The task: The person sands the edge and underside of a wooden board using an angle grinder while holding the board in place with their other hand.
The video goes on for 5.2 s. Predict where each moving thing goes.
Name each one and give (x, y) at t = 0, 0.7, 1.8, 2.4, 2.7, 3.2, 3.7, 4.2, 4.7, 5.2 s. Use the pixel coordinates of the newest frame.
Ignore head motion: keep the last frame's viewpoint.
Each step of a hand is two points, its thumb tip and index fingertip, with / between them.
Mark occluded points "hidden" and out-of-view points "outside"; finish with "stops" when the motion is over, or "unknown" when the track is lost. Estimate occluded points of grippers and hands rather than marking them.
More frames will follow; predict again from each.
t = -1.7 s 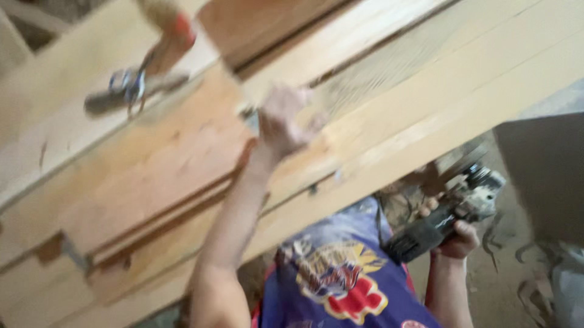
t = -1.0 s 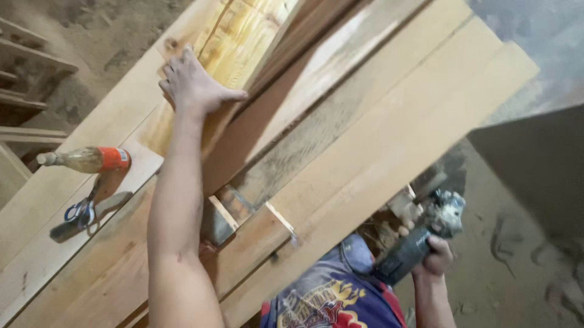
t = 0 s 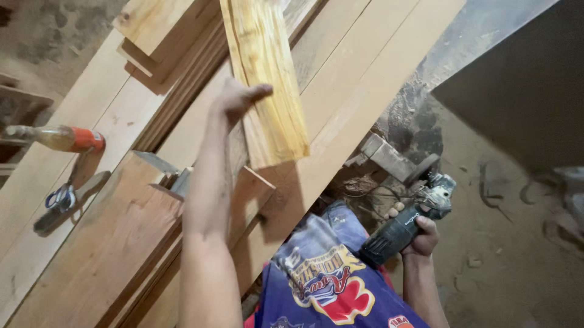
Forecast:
long grooved yellowish wooden board: (262, 55) (274, 161) (280, 234) (266, 244) (241, 269) stops
angle grinder with purple sanding disc: (411, 219) (421, 264) (414, 225) (398, 247) (365, 249) (260, 289) (237, 307) (250, 295) (282, 258) (271, 270)
left hand: (272, 87)/(267, 71) (283, 218)/(260, 208) (268, 286)/(252, 278) (243, 292)/(230, 284) (277, 287)/(257, 285) (297, 320)/(259, 292) (267, 327)/(238, 309) (286, 318)/(262, 296) (318, 291)/(291, 262) (309, 302)/(278, 271)
right hand: (422, 221)/(408, 201) (433, 268)/(411, 248) (426, 226)/(411, 214) (412, 252)/(390, 236) (388, 243)/(358, 240) (265, 301)/(263, 282) (234, 307)/(242, 302) (242, 307)/(249, 294) (279, 260)/(283, 256) (267, 275)/(268, 272)

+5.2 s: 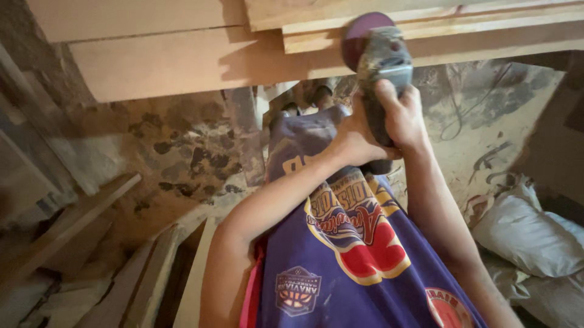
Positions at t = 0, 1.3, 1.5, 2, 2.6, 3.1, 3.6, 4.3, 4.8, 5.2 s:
angle grinder with purple sanding disc: (381, 82) (475, 88) (503, 87) (455, 77) (376, 74) (473, 82) (546, 88) outside outside (512, 87)
left hand: (400, 157)/(365, 91) (492, 167)/(470, 147) (510, 160)/(481, 98) (462, 154)/(436, 81) (427, 152)/(401, 109) (502, 155)/(465, 98) (569, 163)/(541, 110) outside outside/(575, 95) (511, 166)/(490, 93)
right hand: (382, 83)/(371, 81) (481, 87)/(465, 88) (512, 81)/(492, 81) (457, 69)/(441, 70) (375, 87)/(374, 80) (473, 87)/(460, 89) (549, 93)/(530, 94) outside outside (516, 88)/(497, 86)

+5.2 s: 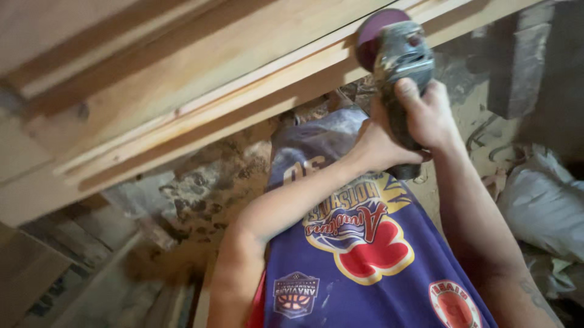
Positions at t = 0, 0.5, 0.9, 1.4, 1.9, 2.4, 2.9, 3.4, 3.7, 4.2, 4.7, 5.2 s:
long grooved yellowish wooden board: (283, 75) (283, 75) (283, 75) (283, 75) (283, 75) (323, 58) (347, 79) (327, 87) (333, 97) (348, 83) (358, 71) (390, 56)
angle grinder with purple sanding disc: (401, 77) (293, 100) (392, 84) (496, 64) (570, 59) (571, 103) (553, 121) (553, 125) (565, 110) (564, 106) (570, 107) (582, 105)
left hand: (427, 157)/(389, 86) (357, 153)/(333, 119) (434, 151)/(400, 104) (516, 144)/(490, 87) (566, 122)/(553, 59) (331, 77)/(306, 27) (317, 98)/(315, 87) (304, 110)/(306, 91) (310, 130)/(300, 77) (307, 120)/(283, 81) (310, 114)/(290, 83) (345, 80)/(350, 62)
right hand: (400, 80)/(391, 78) (283, 120)/(294, 100) (385, 95)/(388, 86) (499, 65)/(482, 63) outside/(564, 41) (572, 106)/(576, 77) (557, 127)/(555, 108) (566, 129)/(558, 111) (571, 122)/(560, 94) (572, 114)/(560, 91) (578, 115)/(563, 91) outside/(562, 99)

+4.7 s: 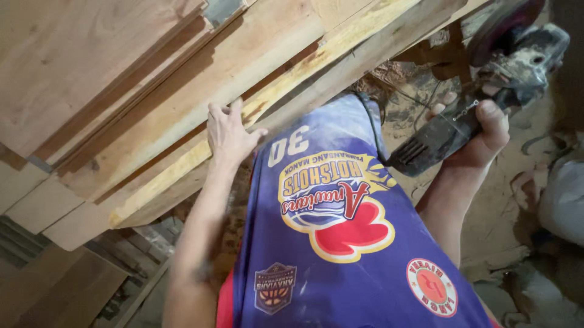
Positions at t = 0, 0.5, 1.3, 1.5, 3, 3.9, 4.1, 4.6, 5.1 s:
long grooved yellowish wooden board: (292, 91) (307, 75) (242, 102) (226, 69) stops
angle grinder with purple sanding disc: (484, 100) (494, 97) (401, 105) (322, 120) (200, 143) (192, 143) (165, 153) (199, 136) (248, 115)
left hand: (264, 133)/(240, 109) (286, 100)/(285, 85) (248, 114)/(213, 91) (228, 163)/(187, 143) (241, 192)/(206, 142) (239, 189)/(210, 151) (224, 189)/(205, 158) (245, 177)/(219, 141) (288, 168)/(259, 124)
right hand: (488, 107)/(476, 86) (498, 109)/(479, 94) (433, 105)/(403, 82) (345, 129)/(326, 103) (197, 157)/(205, 148) (178, 159)/(187, 147) (150, 173)/(165, 155) (186, 149)/(206, 138) (240, 123)/(247, 119)

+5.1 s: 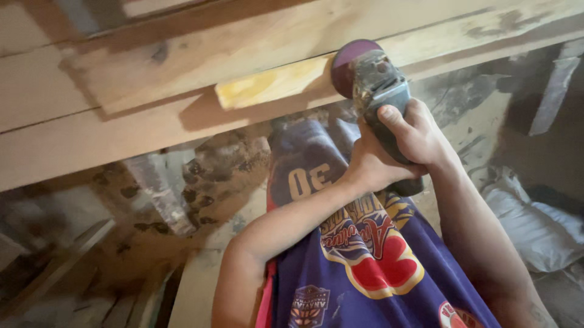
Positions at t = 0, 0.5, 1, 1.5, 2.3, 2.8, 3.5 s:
long grooved yellowish wooden board: (438, 41) (438, 41) (438, 41) (438, 41) (454, 66) (453, 61) (456, 53)
angle grinder with purple sanding disc: (383, 102) (441, 96) (503, 92) (468, 126) (448, 126) (401, 113) (506, 102)
left hand: (425, 170)/(377, 113) (472, 168)/(437, 107) (509, 162)/(472, 98) (391, 149)/(379, 118) (297, 108)/(286, 80) (297, 101)/(283, 81) (297, 104)/(286, 88)
right hand: (382, 109)/(374, 105) (442, 102)/(429, 101) (509, 86)/(486, 91) (461, 146)/(456, 129) (437, 149)/(451, 123) (399, 141)/(421, 110) (494, 101)/(510, 87)

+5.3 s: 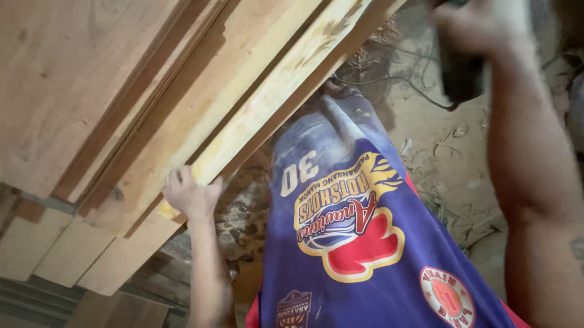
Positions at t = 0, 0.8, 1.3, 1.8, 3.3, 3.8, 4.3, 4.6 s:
long grooved yellowish wooden board: (292, 68) (291, 80) (284, 83) (282, 84) (287, 84) (284, 78) (290, 76) (288, 83)
angle grinder with purple sanding disc: hidden (413, 37) outside (494, 20) hidden (397, 39) (538, 18) (545, 8)
left hand: (218, 172)/(193, 168) (287, 104)/(263, 94) (249, 133)/(227, 131) (246, 134)/(223, 131) (248, 132)/(227, 127) (245, 132)/(225, 127) (246, 130)/(225, 126) (249, 138)/(228, 126)

